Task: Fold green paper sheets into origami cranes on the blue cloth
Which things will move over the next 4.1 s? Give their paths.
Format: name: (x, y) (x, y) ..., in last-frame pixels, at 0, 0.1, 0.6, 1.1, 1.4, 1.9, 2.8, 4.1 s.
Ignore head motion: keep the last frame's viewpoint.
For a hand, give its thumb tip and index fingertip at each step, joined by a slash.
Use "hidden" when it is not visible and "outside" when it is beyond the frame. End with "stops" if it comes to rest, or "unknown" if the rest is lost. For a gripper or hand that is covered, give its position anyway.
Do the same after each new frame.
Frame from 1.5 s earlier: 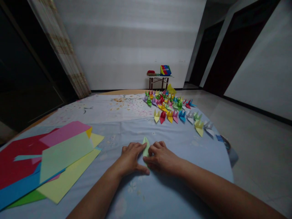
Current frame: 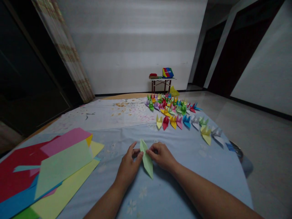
light green folded origami paper: (146, 159) (146, 158) (145, 162) (143, 163) (144, 164) (144, 165) (150, 157) (148, 156)
left hand: (142, 152)/(137, 142) (143, 152)/(137, 142) (146, 153)/(146, 151) (144, 153)/(144, 152) (145, 154)/(144, 153) (146, 155)/(145, 153) (149, 155)/(143, 144) (145, 158)/(147, 154)
right hand: (148, 151)/(151, 156) (148, 151)/(151, 156) (147, 155)/(149, 159) (151, 162)/(145, 160) (150, 163)/(144, 160) (147, 165)/(143, 161) (151, 150)/(154, 154) (152, 154)/(150, 154)

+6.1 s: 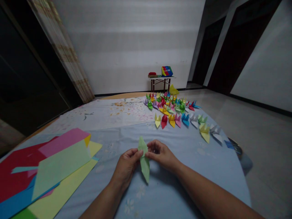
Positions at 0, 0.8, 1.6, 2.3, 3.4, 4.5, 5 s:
light green folded origami paper: (144, 159) (145, 166) (150, 164) (148, 164) (140, 148) (142, 152) (143, 152)
left hand: (144, 152)/(145, 151) (144, 152)/(141, 160) (152, 160)/(148, 163) (151, 158)/(148, 160) (140, 151)/(144, 148) (143, 152)/(149, 153) (145, 155)/(148, 152)
right hand: (145, 155)/(148, 148) (145, 157)/(151, 157) (147, 157)/(148, 158) (147, 152)/(152, 157) (143, 159)/(138, 149) (148, 155)/(145, 154) (148, 157)/(146, 155)

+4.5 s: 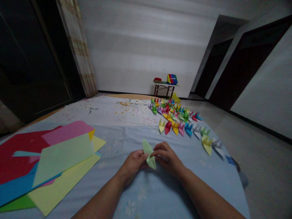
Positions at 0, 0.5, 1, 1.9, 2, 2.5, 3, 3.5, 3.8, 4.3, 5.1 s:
light green folded origami paper: (149, 154) (149, 153) (151, 152) (151, 153) (152, 153) (151, 153) (151, 155) (155, 159) (156, 163) (150, 153) (148, 150)
left hand: (150, 154)/(155, 155) (152, 157)/(154, 155) (157, 164)/(158, 159) (155, 160)/(158, 162) (155, 160)/(158, 163) (158, 163)/(157, 163) (159, 165)/(156, 167) (159, 171)/(158, 174) (163, 172)/(157, 177) (159, 162)/(156, 162) (152, 154)/(154, 159)
right hand: (154, 157)/(151, 156) (154, 159)/(152, 157) (153, 155)/(157, 158) (154, 159)/(158, 157) (155, 159)/(158, 157) (155, 159)/(157, 158) (155, 158)/(157, 160) (153, 164)/(155, 163) (155, 153)/(154, 159) (153, 155)/(155, 158) (153, 157)/(151, 155)

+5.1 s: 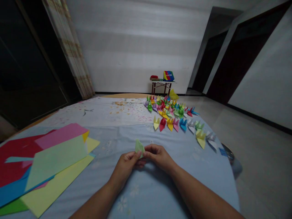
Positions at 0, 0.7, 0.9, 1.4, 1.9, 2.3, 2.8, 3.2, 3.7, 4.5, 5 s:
left hand: (143, 152)/(146, 156) (141, 151)/(143, 151) (140, 150)/(142, 150) (142, 153)/(143, 149) (143, 154)/(144, 148) (142, 153)/(145, 150) (143, 154)/(145, 149) stops
right hand: (143, 155)/(143, 153) (146, 152)/(145, 149) (147, 149)/(146, 145) (147, 150)/(146, 149) (146, 151)/(147, 149) (147, 150)/(146, 150) (147, 148)/(146, 148) (143, 156)/(142, 148) (144, 156)/(145, 151) (145, 156)/(143, 145) (146, 156)/(143, 143)

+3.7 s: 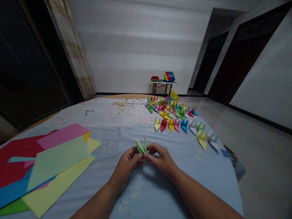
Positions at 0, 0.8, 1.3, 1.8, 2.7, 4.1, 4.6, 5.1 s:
light green folded origami paper: (142, 147) (139, 147) (139, 148) (138, 148) (143, 150) (144, 152) (144, 150) (145, 154)
left hand: (143, 154)/(144, 148) (143, 154)/(145, 149) (142, 155)/(145, 149) (143, 155)/(144, 150) (148, 158)/(149, 149) (150, 159)/(145, 155) (144, 154)/(144, 153) (145, 156)/(144, 153)
right hand: (145, 157)/(146, 151) (147, 156)/(144, 146) (147, 156)/(144, 144) (148, 154)/(145, 144) (148, 152)/(149, 153) stops

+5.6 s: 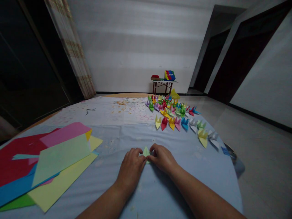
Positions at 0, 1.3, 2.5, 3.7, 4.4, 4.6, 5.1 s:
light green folded origami paper: (146, 155) (146, 155) (146, 157) (145, 148) (145, 151) stops
left hand: (146, 161)/(148, 162) (148, 171)/(149, 162) (144, 159)/(142, 158) (148, 154)/(147, 153) (146, 154)/(148, 150) (144, 151)/(148, 150) (145, 151)/(146, 150)
right hand: (149, 158)/(150, 153) (144, 145)/(149, 145) (148, 153)/(150, 154) (148, 153)/(148, 150) (148, 156)/(146, 155) (148, 157)/(145, 156) (152, 147)/(150, 144)

